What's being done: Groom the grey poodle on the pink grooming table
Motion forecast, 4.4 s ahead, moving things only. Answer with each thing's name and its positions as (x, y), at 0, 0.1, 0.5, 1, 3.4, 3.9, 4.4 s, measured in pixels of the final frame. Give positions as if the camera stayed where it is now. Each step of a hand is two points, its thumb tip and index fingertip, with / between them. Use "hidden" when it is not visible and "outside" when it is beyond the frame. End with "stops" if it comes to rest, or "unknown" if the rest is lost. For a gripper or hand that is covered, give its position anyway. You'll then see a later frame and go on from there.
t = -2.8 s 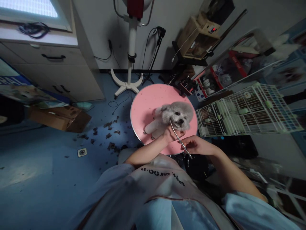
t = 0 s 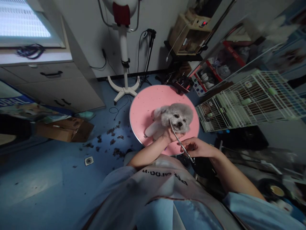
curved steel grooming scissors: (181, 142) (181, 144) (180, 143) (177, 153) (165, 144) (164, 147) (172, 142)
purple grooming comb: hidden hidden hidden (168, 143) (168, 134) (166, 131) (173, 132)
right hand: (184, 156)/(178, 151) (183, 155)/(177, 150) (183, 158)/(180, 155) (180, 168)/(178, 164) (164, 140)/(165, 142) (169, 142)/(166, 138) (175, 144)/(172, 138)

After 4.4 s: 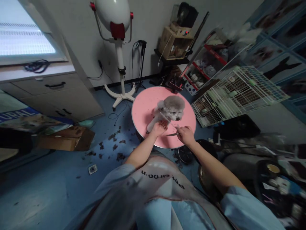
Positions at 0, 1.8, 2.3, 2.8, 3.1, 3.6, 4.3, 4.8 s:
curved steel grooming scissors: (174, 134) (178, 135) (179, 133) (177, 136) (177, 132) (172, 131) (165, 128) (166, 130)
purple grooming comb: (174, 125) (179, 129) (180, 129) (182, 134) stops
right hand: (177, 135)/(174, 131) (181, 137)/(180, 137) (181, 137)/(182, 136) (174, 138)/(172, 140) (171, 135)/(172, 137) unknown

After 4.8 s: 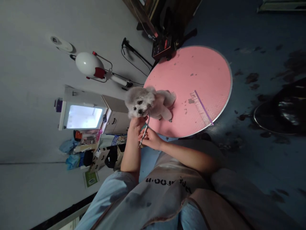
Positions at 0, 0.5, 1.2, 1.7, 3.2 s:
grey poodle: (147, 102) (147, 103) (147, 103) (147, 103) (143, 110)
curved steel grooming scissors: (145, 130) (147, 128) (148, 127) (148, 127) (164, 114)
right hand: (139, 142)/(142, 134) (139, 140)/(142, 134) (142, 139)/(144, 132) (144, 138)/(144, 131) (161, 104)/(166, 103)

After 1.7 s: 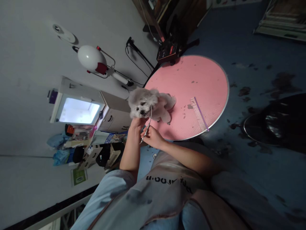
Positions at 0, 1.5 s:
grey poodle: (149, 104) (144, 110)
curved steel grooming scissors: (148, 127) (165, 117)
left hand: (146, 107)/(145, 105) (140, 125)/(140, 124)
right hand: (143, 138)/(144, 131) (164, 107)/(168, 106)

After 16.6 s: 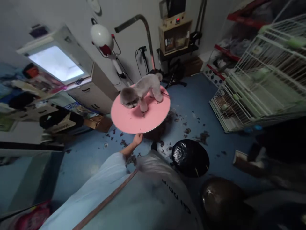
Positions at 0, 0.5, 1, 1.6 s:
grey poodle: (142, 90) (142, 92) (136, 86) (127, 81)
left hand: (143, 134)/(145, 136) (146, 113)/(145, 115) (146, 119)/(145, 122) (138, 112)/(139, 116)

